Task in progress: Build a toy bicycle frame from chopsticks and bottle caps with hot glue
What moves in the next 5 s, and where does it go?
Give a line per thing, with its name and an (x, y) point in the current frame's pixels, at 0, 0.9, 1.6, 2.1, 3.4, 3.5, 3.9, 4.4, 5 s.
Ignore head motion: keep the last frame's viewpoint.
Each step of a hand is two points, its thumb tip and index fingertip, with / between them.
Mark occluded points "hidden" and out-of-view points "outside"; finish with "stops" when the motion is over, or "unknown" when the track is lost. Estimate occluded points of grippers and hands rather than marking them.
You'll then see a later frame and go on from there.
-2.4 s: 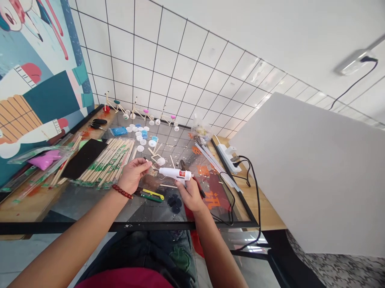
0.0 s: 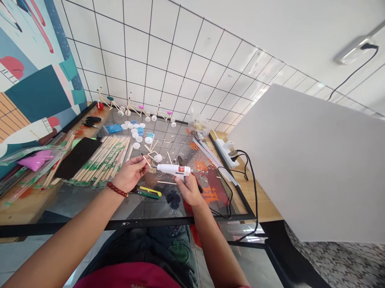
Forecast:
white hot glue gun: (175, 170) (175, 170) (174, 171) (202, 161) (214, 164) stops
small black handlebar grip piece: hidden hidden hidden hidden hidden hidden hidden (167, 173) (157, 164)
left hand: (149, 161)/(147, 158) (151, 160)/(146, 161) (149, 161)/(145, 161) (146, 158)/(142, 158) (142, 156)/(139, 156) (144, 158)/(142, 157) (144, 158)/(143, 157) (147, 160)/(145, 159) (153, 164)/(151, 163)
right hand: (176, 178)/(173, 174) (175, 178)/(172, 172) (175, 178)/(172, 175) (199, 168)/(199, 161) (176, 195)/(173, 197) (174, 199)/(170, 200) (170, 202)/(169, 203) (169, 174)/(167, 174) (161, 166)/(156, 166)

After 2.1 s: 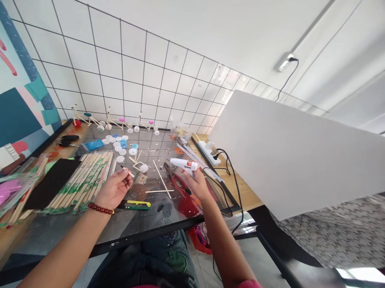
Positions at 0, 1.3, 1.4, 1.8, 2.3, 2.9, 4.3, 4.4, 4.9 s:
white hot glue gun: (185, 165) (197, 166) stops
short chopstick piece with black tip: (128, 172) (127, 171) (129, 172) (129, 172) (131, 174) (137, 178) (139, 175) (139, 175) (150, 171)
small black handlebar grip piece: hidden hidden hidden hidden (153, 182) (143, 175) (141, 175) stops
left hand: (131, 171)/(126, 171) (126, 170)/(124, 170) (129, 171)/(127, 170) (129, 171)/(127, 170) (132, 173)/(130, 172) (138, 175)/(136, 175) (141, 177)/(139, 176) (140, 175)/(139, 176) (139, 177)/(139, 171)
right hand: (184, 172)/(183, 166) (165, 203)/(162, 205) (164, 207)/(160, 209) (161, 211)/(160, 213) (155, 183)/(153, 183) (147, 176)/(142, 177) (141, 179)/(140, 182) (143, 178)/(143, 179) (148, 173)/(151, 172)

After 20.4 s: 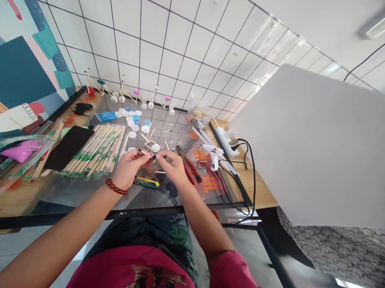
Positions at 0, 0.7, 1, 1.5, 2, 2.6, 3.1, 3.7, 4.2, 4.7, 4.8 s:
white hot glue gun: (214, 154) (214, 154) (214, 154) (214, 154) (213, 151) (180, 159) (165, 169) (166, 169) (167, 167) stops
short chopstick piece with black tip: (146, 154) (146, 154) (145, 153) (141, 150) (140, 150) (136, 150) (140, 151) stops
small black handlebar grip piece: (153, 158) (153, 156) (152, 156) (147, 155) (147, 154) (144, 152) (146, 155) stops
left hand: (154, 154)/(150, 156) (154, 154)/(148, 157) (153, 153)/(146, 157) (148, 151)/(143, 153) (145, 150)/(141, 153) (144, 149)/(140, 153) (147, 151)/(143, 151) (148, 152)/(143, 152) stops
right hand: (158, 156)/(155, 160) (153, 158)/(151, 159) (179, 159)/(180, 157) (193, 175)/(190, 176) (208, 157)/(215, 155) (179, 170)/(182, 163) (171, 179)/(170, 169) stops

